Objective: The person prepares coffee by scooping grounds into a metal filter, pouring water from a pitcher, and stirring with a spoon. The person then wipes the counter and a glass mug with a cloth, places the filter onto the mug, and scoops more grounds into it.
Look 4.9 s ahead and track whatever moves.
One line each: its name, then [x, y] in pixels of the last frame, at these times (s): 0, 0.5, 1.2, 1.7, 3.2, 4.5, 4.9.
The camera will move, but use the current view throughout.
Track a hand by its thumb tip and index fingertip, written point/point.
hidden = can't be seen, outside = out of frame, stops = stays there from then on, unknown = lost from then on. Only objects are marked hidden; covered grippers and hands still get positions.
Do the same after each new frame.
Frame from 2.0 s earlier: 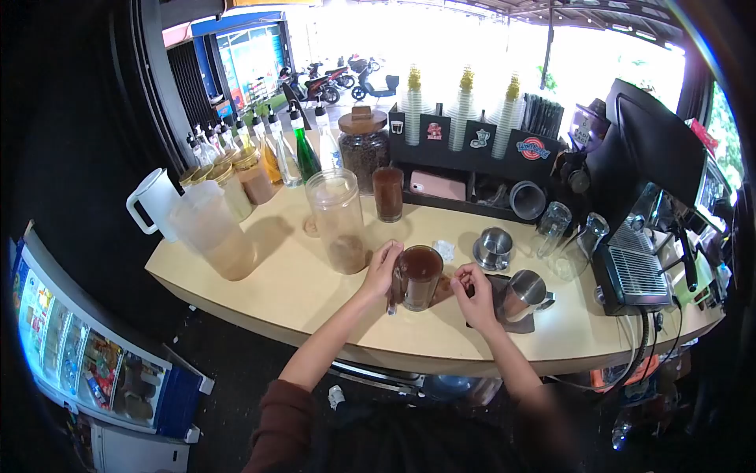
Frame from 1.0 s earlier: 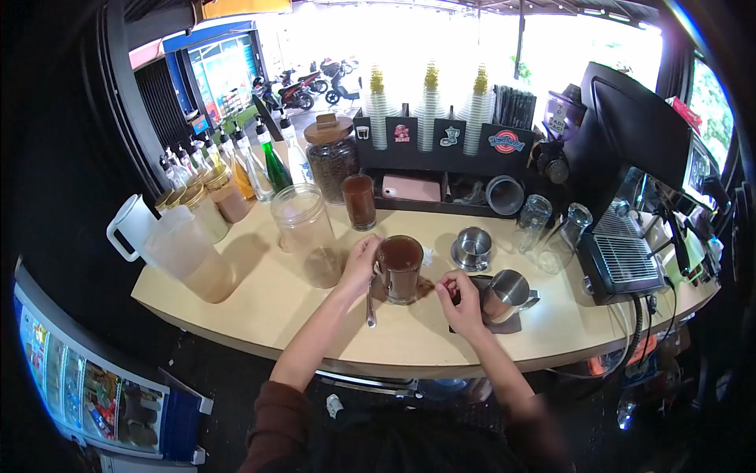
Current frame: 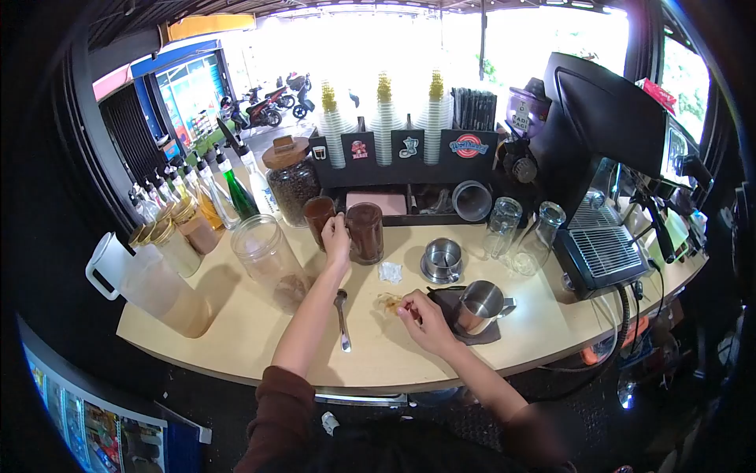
steel pitcher: [478, 307] [478, 307] [478, 307] [478, 307] [479, 307] [541, 303] [541, 303]
dark folded cloth: [456, 316] [456, 316] [456, 316] [456, 316] [456, 316] [445, 320] [373, 292]
metal spoon: [343, 319] [343, 319] [343, 319] [343, 319] [343, 319] [338, 317] [307, 336]
left hand: [337, 211]/[344, 224] [343, 210]/[351, 221] [342, 219]/[344, 218] [348, 327]/[344, 306] [383, 234]/[353, 217] [344, 332]/[336, 332] [305, 342]/[310, 347]
right hand: [399, 311]/[405, 307] [398, 312]/[404, 309] [396, 318]/[402, 313] [392, 328]/[398, 322] [507, 300]/[505, 307] [445, 345]/[448, 309] [362, 309]/[369, 279]

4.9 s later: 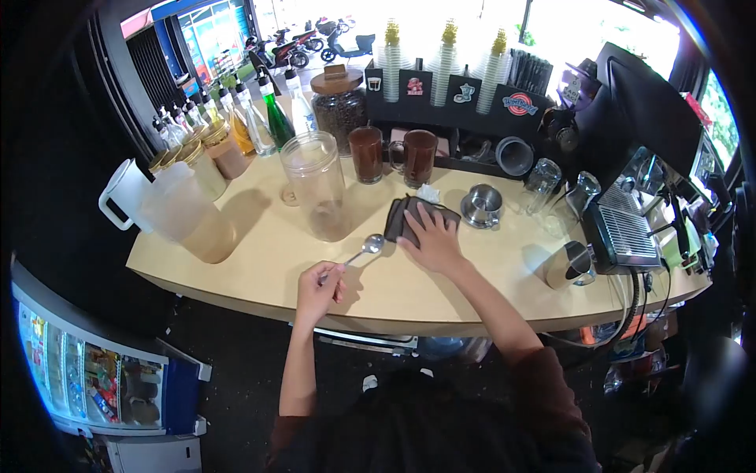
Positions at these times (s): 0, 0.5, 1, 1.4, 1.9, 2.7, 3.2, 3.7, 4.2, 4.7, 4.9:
dark folded cloth: [418, 223] [392, 222] [490, 255] [412, 263] [427, 260] [427, 260] [427, 260] [427, 260] [427, 260] [468, 267] [478, 275]
metal spoon: [353, 258] [292, 259] [359, 244] [427, 242] [523, 268] [520, 253] [518, 252] stops
empty clear glass mug: [539, 186] [539, 186] [539, 186] [539, 186] [539, 186] [542, 183] [542, 179] [432, 208] [335, 252] [373, 236] [382, 240]
left hand: [343, 268]/[346, 274] [284, 284]/[295, 284] [351, 266]/[361, 262] [422, 260]/[426, 262] [505, 286]/[506, 274] [556, 193]/[549, 157] [560, 189]/[548, 149] [434, 232]/[399, 195] [365, 286]/[341, 244] [398, 260]/[371, 228] [403, 263]/[377, 230]
right hand: [402, 241]/[411, 212] [373, 241]/[387, 213] [473, 268]/[488, 244] [434, 249]/[419, 244] [519, 269]/[516, 270] [519, 258]/[525, 259] [519, 258]/[524, 256] [457, 267]/[457, 231] [363, 281]/[356, 246] [463, 269]/[469, 259] [434, 229]/[437, 213]

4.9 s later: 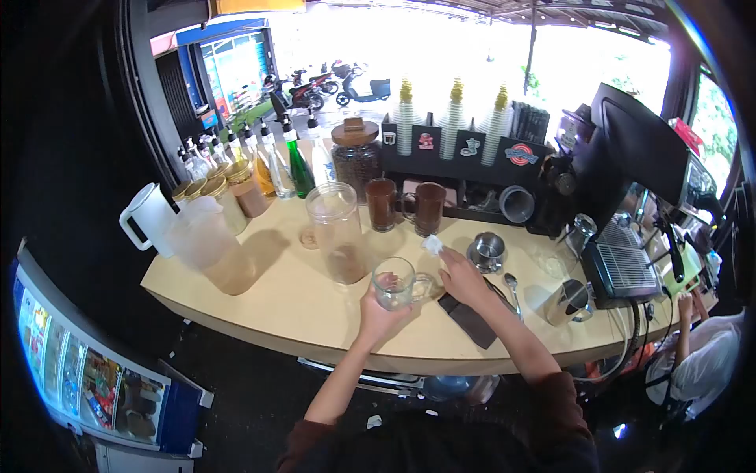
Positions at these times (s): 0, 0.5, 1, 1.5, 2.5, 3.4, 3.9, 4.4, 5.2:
empty clear glass mug: [393, 284] [396, 284] [419, 286] [422, 290] [415, 295] [425, 306] [419, 313] [397, 284] [401, 281]
white tissue: [432, 245] [394, 241] [433, 267] [433, 299] [432, 310] [447, 294] [429, 289] [447, 271] [437, 255]
left hand: [412, 304]/[389, 274] [412, 305]/[391, 275] [422, 308]/[407, 273] [419, 311]/[409, 274] [410, 315]/[396, 278] [421, 323]/[413, 292] [414, 325]/[409, 295] [417, 302]/[394, 278] [427, 303]/[389, 271]
right hand: [442, 274]/[444, 259] [401, 237]/[391, 237] [453, 273]/[436, 260] [447, 296]/[432, 294] [458, 313]/[432, 310] [452, 301]/[444, 288] [445, 299]/[431, 294] [449, 269]/[446, 264] [496, 262]/[502, 246]

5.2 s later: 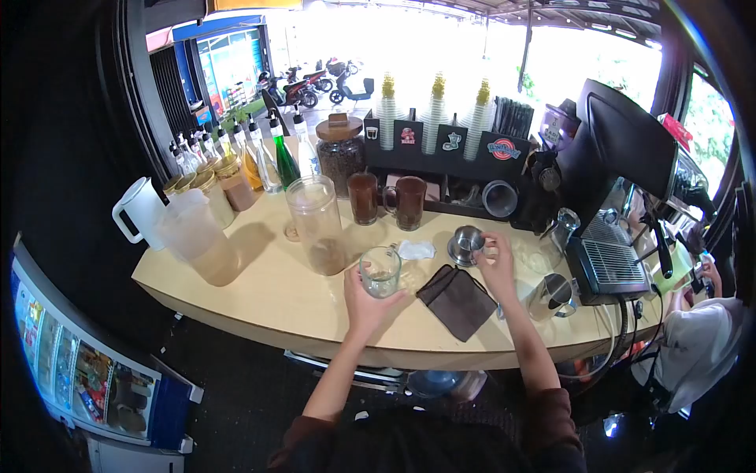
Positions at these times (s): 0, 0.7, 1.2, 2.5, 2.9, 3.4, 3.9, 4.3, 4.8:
dark folded cloth: [456, 302] [456, 302] [456, 302] [456, 302] [456, 302] [471, 295] [451, 300] [457, 304] [457, 304]
empty clear glass mug: [379, 272] [409, 283] [398, 270] [394, 280] stops
metal coffee filter: [467, 246] [465, 245] [466, 247] [401, 241] [403, 246] stops
left hand: [404, 294]/[367, 262] [398, 295]/[372, 254] [400, 292]/[377, 263] [398, 296]/[380, 272] [401, 299]/[383, 271] [361, 290]/[340, 261] [339, 255]/[308, 225] [319, 255]/[299, 216] [312, 257]/[297, 215]
right hand: [475, 255]/[481, 238] [471, 256]/[477, 215] [457, 261]/[479, 221] [386, 263]/[421, 214] [387, 267]/[418, 224] [433, 304]/[434, 288] [441, 290]/[441, 280] [357, 218]/[350, 211] [322, 248]/[324, 242]

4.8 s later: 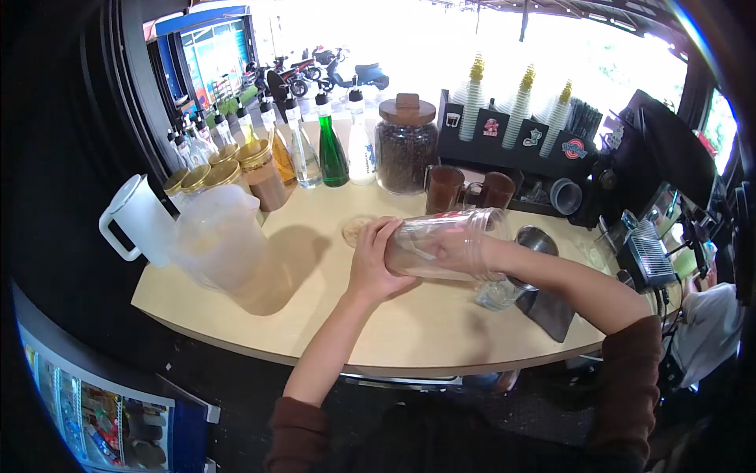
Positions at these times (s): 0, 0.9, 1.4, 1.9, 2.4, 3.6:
clear plastic jar of coffee grounds: [446, 245] [440, 243] [439, 237] [446, 238] [437, 225] [433, 228]
white plastic spoon: hidden hidden [446, 237] [481, 236] [568, 225] [561, 236]
left hand: [412, 273]/[400, 220] [410, 272]/[393, 219] [411, 274]/[390, 218] [413, 273]/[396, 219] [445, 280]/[409, 238] [447, 282]/[415, 243]
right hand: [430, 261]/[423, 252] [428, 264]/[427, 258] [473, 242]/[464, 239] [516, 239]/[503, 243] [591, 235]/[574, 226] [576, 248]/[566, 233]

